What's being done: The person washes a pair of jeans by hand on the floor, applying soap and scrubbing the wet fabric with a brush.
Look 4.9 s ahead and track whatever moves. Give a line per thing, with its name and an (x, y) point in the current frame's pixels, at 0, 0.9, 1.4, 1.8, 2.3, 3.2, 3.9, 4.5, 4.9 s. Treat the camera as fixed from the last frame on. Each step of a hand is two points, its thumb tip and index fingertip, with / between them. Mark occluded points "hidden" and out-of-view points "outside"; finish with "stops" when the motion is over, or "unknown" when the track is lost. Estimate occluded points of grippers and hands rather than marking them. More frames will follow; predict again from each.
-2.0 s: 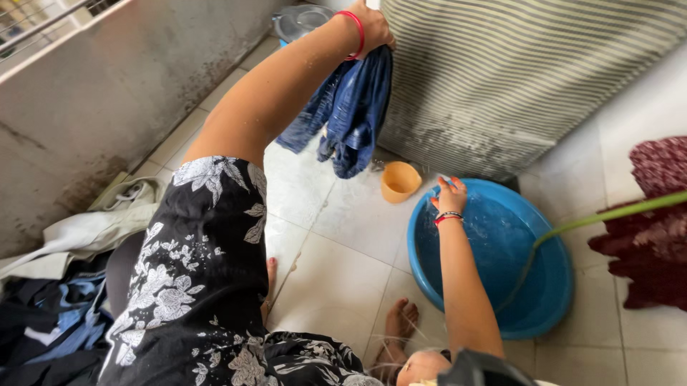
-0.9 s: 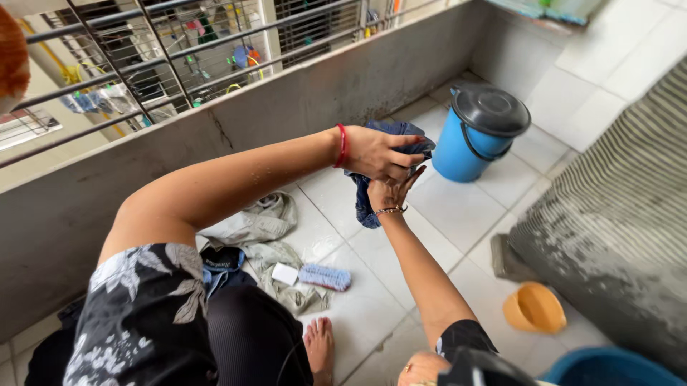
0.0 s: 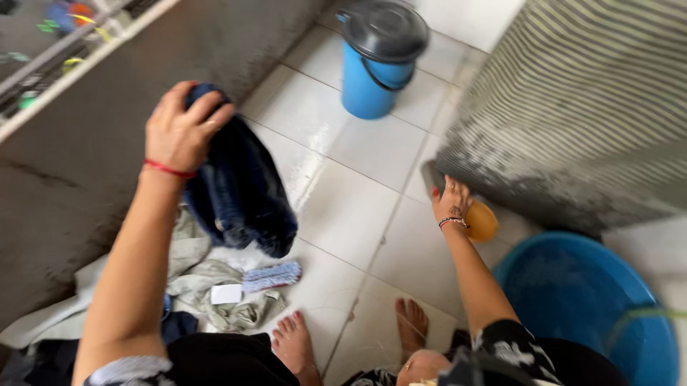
dark blue denim garment with elastic band: (238, 177) (265, 225) (239, 184) (221, 160) (214, 165) (234, 212) (256, 241) (236, 159) (229, 155)
left hand: (212, 121)/(231, 106) (256, 169)/(266, 153) (232, 152)/(242, 140) (223, 135)/(228, 124) (224, 142)/(229, 132) (233, 171)/(240, 160) (243, 190)/(254, 177) (241, 143)/(244, 133) (244, 144)/(247, 132)
right hand: (434, 189)/(447, 174) (469, 151)/(472, 156) (299, 29)/(305, 41) outside (191, 39)/(196, 44) (392, 148)/(388, 138) (500, 146)/(496, 149) outside (115, 85)/(92, 68)

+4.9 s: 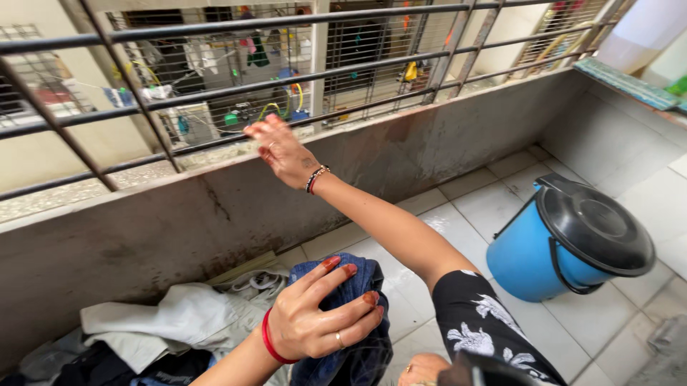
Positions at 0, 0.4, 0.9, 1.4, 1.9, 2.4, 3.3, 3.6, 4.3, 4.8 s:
dark blue denim garment with elastic band: (343, 322) (348, 315) (350, 313) (349, 296) (385, 161) (360, 104) (391, 112) (393, 122) (414, 130) (414, 130)
left hand: (366, 311)/(380, 307) (364, 296)/(381, 290) (367, 297)/(381, 291) (359, 301)/(381, 292) (332, 231)/(354, 244) (342, 106)/(348, 73) (382, 36)/(377, 36) (372, 145)/(380, 130) outside outside
right hand: (264, 144)/(254, 125) (169, 98)/(179, 90) (418, 51)/(424, 49) (408, 348)/(426, 312) (335, 209)/(360, 200) (354, 110)/(336, 94) (417, 77)/(412, 44) (417, 142)/(413, 114) outside outside

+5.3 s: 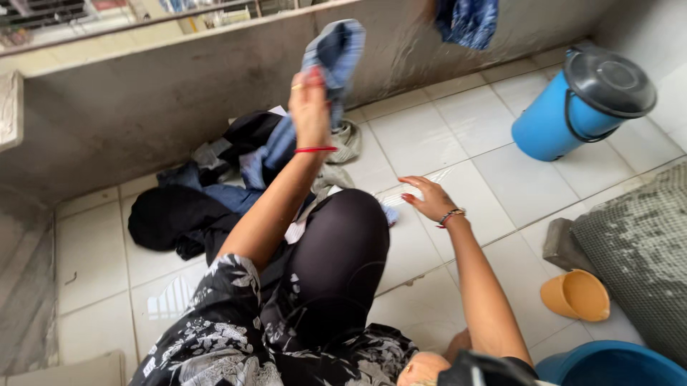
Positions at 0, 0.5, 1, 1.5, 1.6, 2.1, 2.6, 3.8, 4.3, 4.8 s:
blue jeans: (292, 134) (517, 208) (478, 219) (468, 234) (465, 237) (480, 217) (469, 229) (473, 230) (508, 229) (500, 224)
left hand: (316, 76)/(323, 79) (617, 178)/(629, 133) (435, 210)/(426, 198) (432, 221)/(419, 204) (430, 223)/(420, 212) (476, 202)/(472, 204) (434, 283)/(443, 272) (424, 197)/(422, 195) (457, 173)/(455, 173) (458, 172)/(454, 172)
right hand: (402, 197)/(402, 176) (504, 206)/(495, 204) (496, 244)/(494, 249) (490, 266)/(491, 256) (486, 275)/(496, 272) (503, 241)/(515, 237) (486, 262)/(485, 265) (500, 262)/(503, 276) (569, 259)/(570, 284) (537, 262)/(549, 282)

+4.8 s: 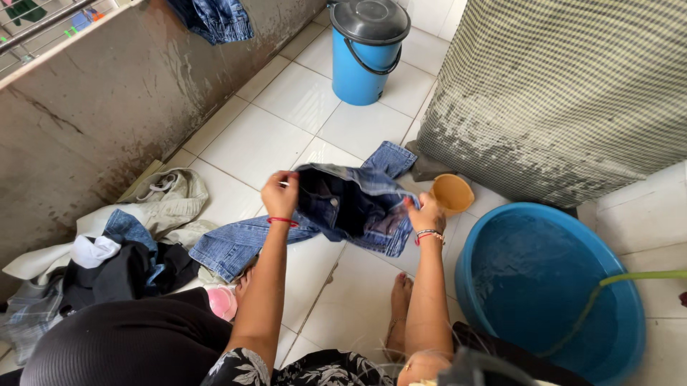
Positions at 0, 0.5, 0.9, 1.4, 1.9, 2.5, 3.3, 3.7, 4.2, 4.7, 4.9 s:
blue jeans: (343, 206) (345, 214) (332, 210) (351, 176) (339, 155) (308, 192) (347, 146) (333, 158) (371, 125) (400, 135) (393, 139)
left hand: (294, 174)/(293, 174) (360, 219)/(355, 216) (366, 255)/(349, 247) (279, 156)/(297, 159) (272, 82)/(287, 80) (270, 152)/(272, 131) (301, 24)/(311, 22) (318, 51)/(315, 29) (342, 144)/(321, 130) (290, 137)/(288, 130) (292, 167)/(292, 160)
right hand: (404, 201)/(421, 210) (354, 198)/(344, 182) (372, 183)/(361, 171) (433, 160)/(428, 148) (465, 99)/(461, 73) (383, 173)/(381, 155) (424, 53)/(419, 22) (357, 65)/(383, 51) (389, 15)/(423, 33) (489, 37)/(522, 51) (454, 42)/(492, 52)

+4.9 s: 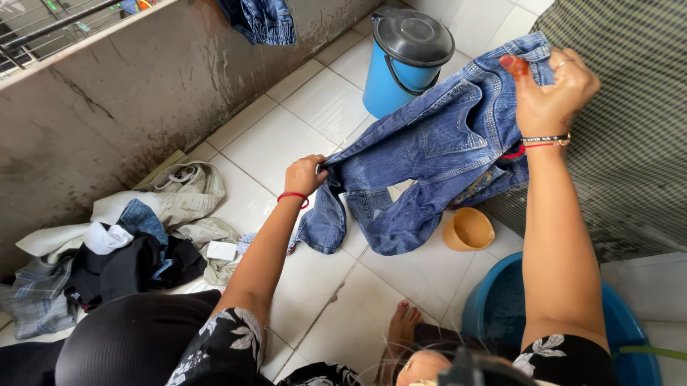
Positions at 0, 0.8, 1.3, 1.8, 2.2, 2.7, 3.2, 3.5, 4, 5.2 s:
blue jeans: (429, 155) (358, 203) (341, 212) (340, 216) (337, 203) (344, 206) (344, 188) (344, 188) (349, 191) (372, 187)
left hand: (324, 169)/(326, 162) (275, 149)/(284, 137) (369, 268)/(365, 234) (335, 279)/(359, 261) (364, 277)/(372, 269) (345, 206)/(338, 190) (345, 202)/(339, 187) (342, 205)/(336, 190) (342, 203)/(336, 185) (400, 65)/(404, 64)
right hand: (508, 69)/(544, 83) (355, 304)/(344, 282) (419, 221)/(427, 221) (434, 182)/(432, 175) (428, 190)/(433, 187) (388, 159)/(394, 146) (382, 105)/(400, 96) (398, 87)/(404, 78) (402, 146)/(406, 149) (418, 168)/(424, 171)

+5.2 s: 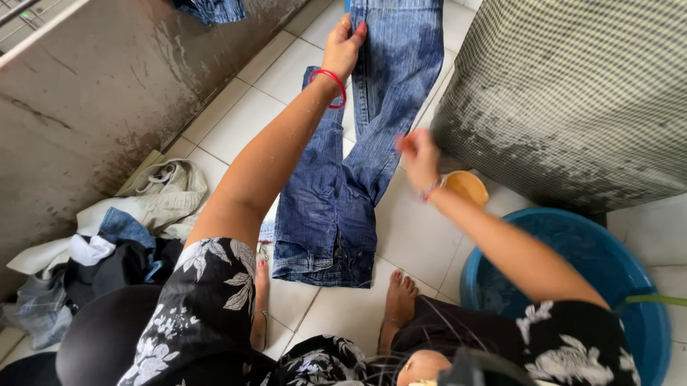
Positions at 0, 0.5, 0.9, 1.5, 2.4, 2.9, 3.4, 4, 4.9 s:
blue jeans: (343, 177) (349, 158) (344, 190) (337, 185) (337, 186) (345, 192) (340, 196) (350, 194) (336, 188)
left hand: (364, 24)/(369, 21) outside (379, 93)/(372, 64) (351, 234)/(358, 233) (327, 211)/(354, 206) (364, 225)/(375, 232) (332, 280)/(330, 259) (307, 214)/(307, 209) (374, 235)/(372, 224)
right hand: (397, 144)/(405, 146) (373, 242)/(379, 230) (388, 243)/(400, 236) (382, 250)/(385, 241) (363, 246)/(368, 232) (373, 246)/(377, 226) (361, 288)/(362, 266) (405, 234)/(404, 226) (364, 261)/(355, 253)

